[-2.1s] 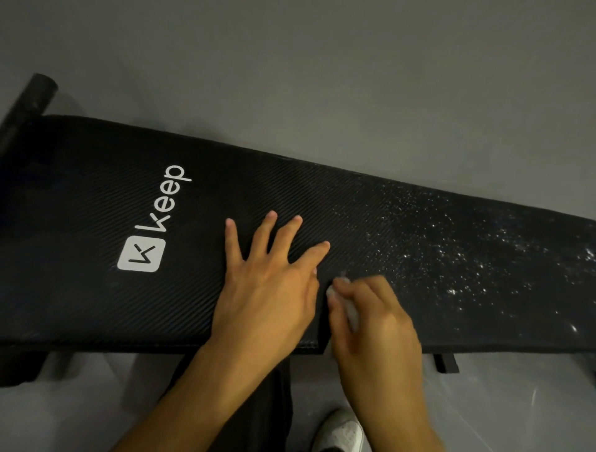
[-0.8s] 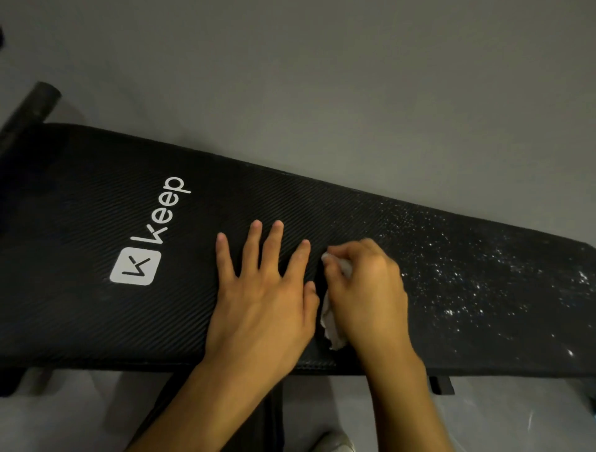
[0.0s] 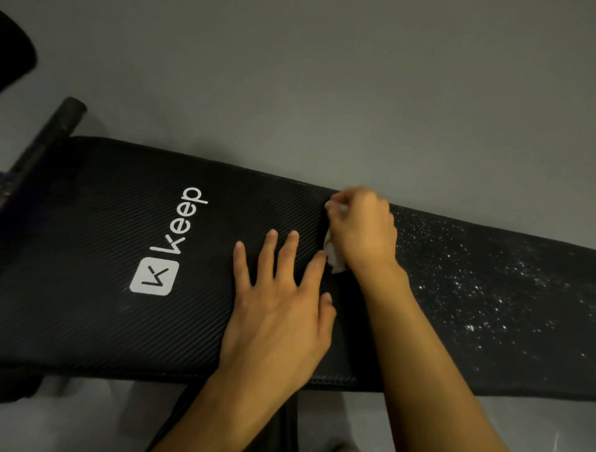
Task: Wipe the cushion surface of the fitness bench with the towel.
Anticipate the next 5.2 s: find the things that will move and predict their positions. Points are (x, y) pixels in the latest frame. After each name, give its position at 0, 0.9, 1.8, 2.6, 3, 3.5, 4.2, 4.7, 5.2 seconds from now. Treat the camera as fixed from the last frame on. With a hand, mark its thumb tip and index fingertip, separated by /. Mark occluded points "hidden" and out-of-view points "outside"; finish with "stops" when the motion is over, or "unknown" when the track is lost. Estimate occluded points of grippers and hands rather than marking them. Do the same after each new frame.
small white towel: (334, 245) (369, 305) (367, 349) (414, 354) (429, 366) (412, 316) (404, 326) (392, 299) (394, 304)
left hand: (320, 296)/(311, 260) (320, 297)/(309, 261) (326, 299)/(328, 264) (372, 307)/(371, 272) (374, 305)/(372, 271) (372, 306)/(368, 272) (375, 307)/(356, 265) (373, 309)/(342, 263) (368, 263)/(357, 220)
right hand: (333, 197)/(334, 194) (360, 282)/(363, 282) (347, 325)/(348, 322) (393, 343)/(395, 344) (408, 359)/(407, 362) (398, 297)/(394, 290) (384, 282)/(383, 281) (373, 258)/(374, 257) (368, 256)/(371, 259)

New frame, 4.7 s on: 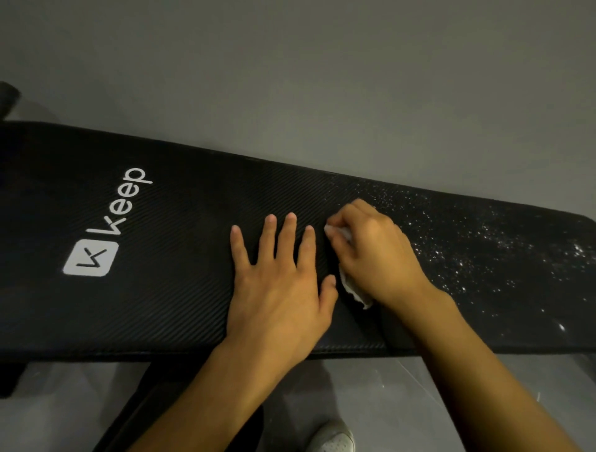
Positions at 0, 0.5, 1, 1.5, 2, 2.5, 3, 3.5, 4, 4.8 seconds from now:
small white towel: (348, 267) (350, 272) (353, 241) (332, 209) (332, 224) (363, 312) (399, 339) (398, 304) (388, 286) (382, 287)
left hand: (327, 278)/(300, 237) (321, 233)/(312, 192) (323, 236)/(310, 195) (323, 238)/(304, 196) (316, 236)/(303, 194) (317, 237)/(323, 204) (331, 250)/(337, 223) (367, 284)/(357, 246) (365, 287)/(356, 250) (358, 285)/(350, 254)
right hand: (326, 228)/(329, 227) (322, 227)/(326, 229) (330, 200)/(331, 200) (322, 163)/(324, 162) (321, 210)/(328, 210) (342, 291)/(345, 291) (377, 324)/(379, 327) (383, 286)/(383, 280) (373, 245)/(376, 243) (380, 308)/(373, 263)

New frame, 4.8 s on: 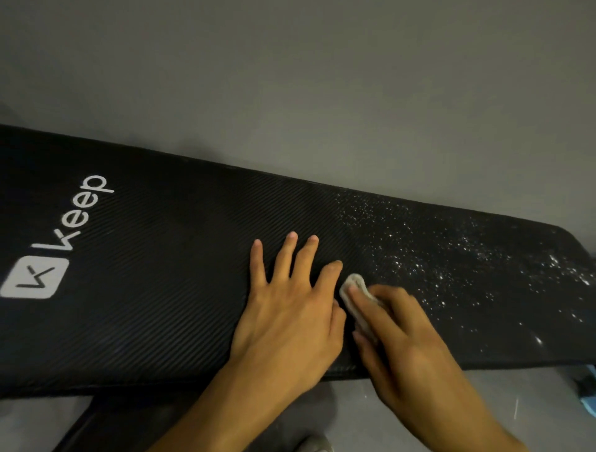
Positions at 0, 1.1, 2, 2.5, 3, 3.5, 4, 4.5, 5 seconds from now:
small white towel: (359, 306) (328, 192) (380, 331) (401, 327) (407, 325) (370, 247) (364, 203) (354, 200) (370, 258)
left hand: (334, 303)/(329, 268) (333, 296)/(318, 259) (337, 299)/(336, 273) (382, 288)/(370, 253) (368, 289)/(354, 255) (370, 291)/(350, 256) (368, 293)/(349, 263) (368, 294)/(348, 265) (370, 296)/(346, 273)
right hand: (357, 329)/(350, 279) (326, 182)/(326, 179) (374, 326)/(369, 302) (407, 351)/(403, 323) (402, 323)/(387, 314) (370, 241)/(361, 230) (363, 197)/(360, 194) (351, 196)/(346, 197) (367, 253)/(360, 255)

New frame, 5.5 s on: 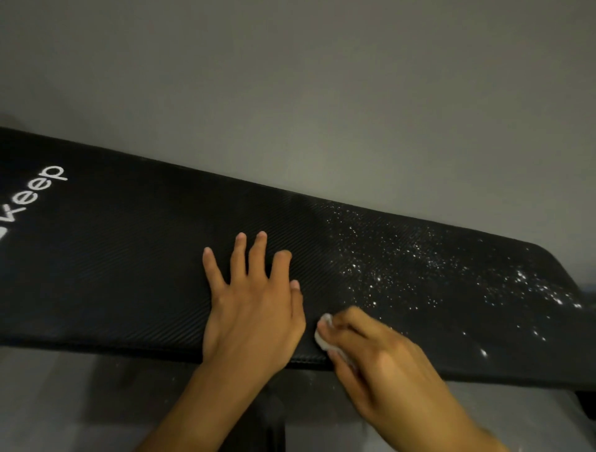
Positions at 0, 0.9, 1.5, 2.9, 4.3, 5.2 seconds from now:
small white towel: (331, 341) (338, 337) (334, 251) (311, 222) (403, 365) (382, 292)
left hand: (292, 285)/(280, 262) (310, 293)/(312, 256) (317, 249)/(320, 217) (312, 249)/(301, 226) (351, 299)/(341, 257) (350, 303)/(339, 261)
right hand: (327, 344)/(312, 327) (334, 342)/(325, 323) (332, 246)/(329, 241) (306, 216)/(304, 218) (398, 369)/(386, 346) (378, 289)/(375, 280)

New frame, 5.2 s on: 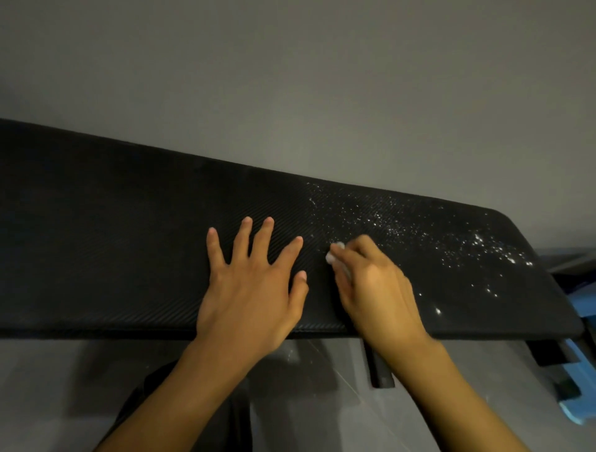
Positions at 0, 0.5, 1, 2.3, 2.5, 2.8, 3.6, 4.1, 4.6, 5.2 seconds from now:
small white towel: (338, 260) (331, 237) (311, 236) (308, 224) (326, 227) (327, 298) (370, 296) (356, 267) (349, 232) (333, 191)
left hand: (303, 271)/(296, 232) (302, 272)/(293, 236) (298, 278)/(287, 247) (294, 274)/(281, 248) (295, 273)/(281, 250) (296, 272)/(287, 248) (339, 256)/(331, 219) (338, 257)/(330, 219) (338, 257)/(328, 224) (338, 258)/(321, 226)
right hand: (333, 256)/(332, 249) (324, 233)/(323, 223) (302, 240)/(302, 233) (300, 214)/(298, 209) (324, 220)/(324, 219) (316, 298)/(311, 284) (359, 291)/(349, 277) (348, 259)/(344, 249) (340, 223)/(345, 224) (331, 186)/(333, 188)

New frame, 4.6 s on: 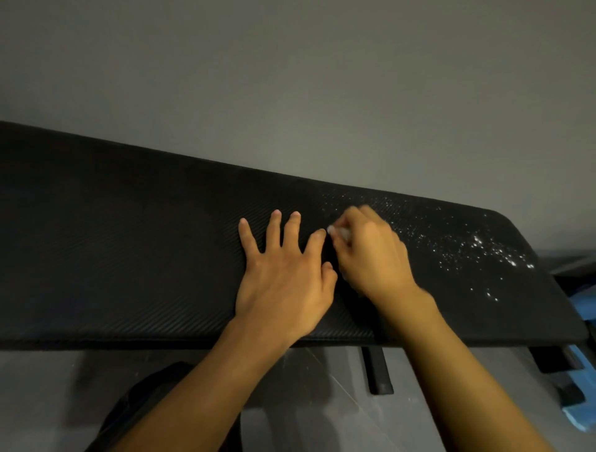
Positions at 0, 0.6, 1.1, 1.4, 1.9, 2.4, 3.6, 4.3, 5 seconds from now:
small white towel: (342, 234) (325, 191) (337, 262) (385, 300) (414, 331) (445, 310) (377, 266) (371, 239) (364, 234)
left hand: (330, 260)/(320, 225) (330, 261)/(313, 228) (324, 261)/(317, 229) (345, 278)/(346, 243) (363, 300)/(350, 263) (361, 301)/(348, 265) (362, 304)/(342, 263) (358, 266)/(346, 227) (357, 267)/(340, 234)
right hand: (332, 224)/(337, 226) (323, 186)/(326, 188) (332, 273)/(333, 273) (378, 297)/(378, 291) (403, 330)/(399, 319) (431, 305)/(428, 298) (369, 265)/(363, 255) (367, 229)/(363, 226) (355, 224)/(350, 218)

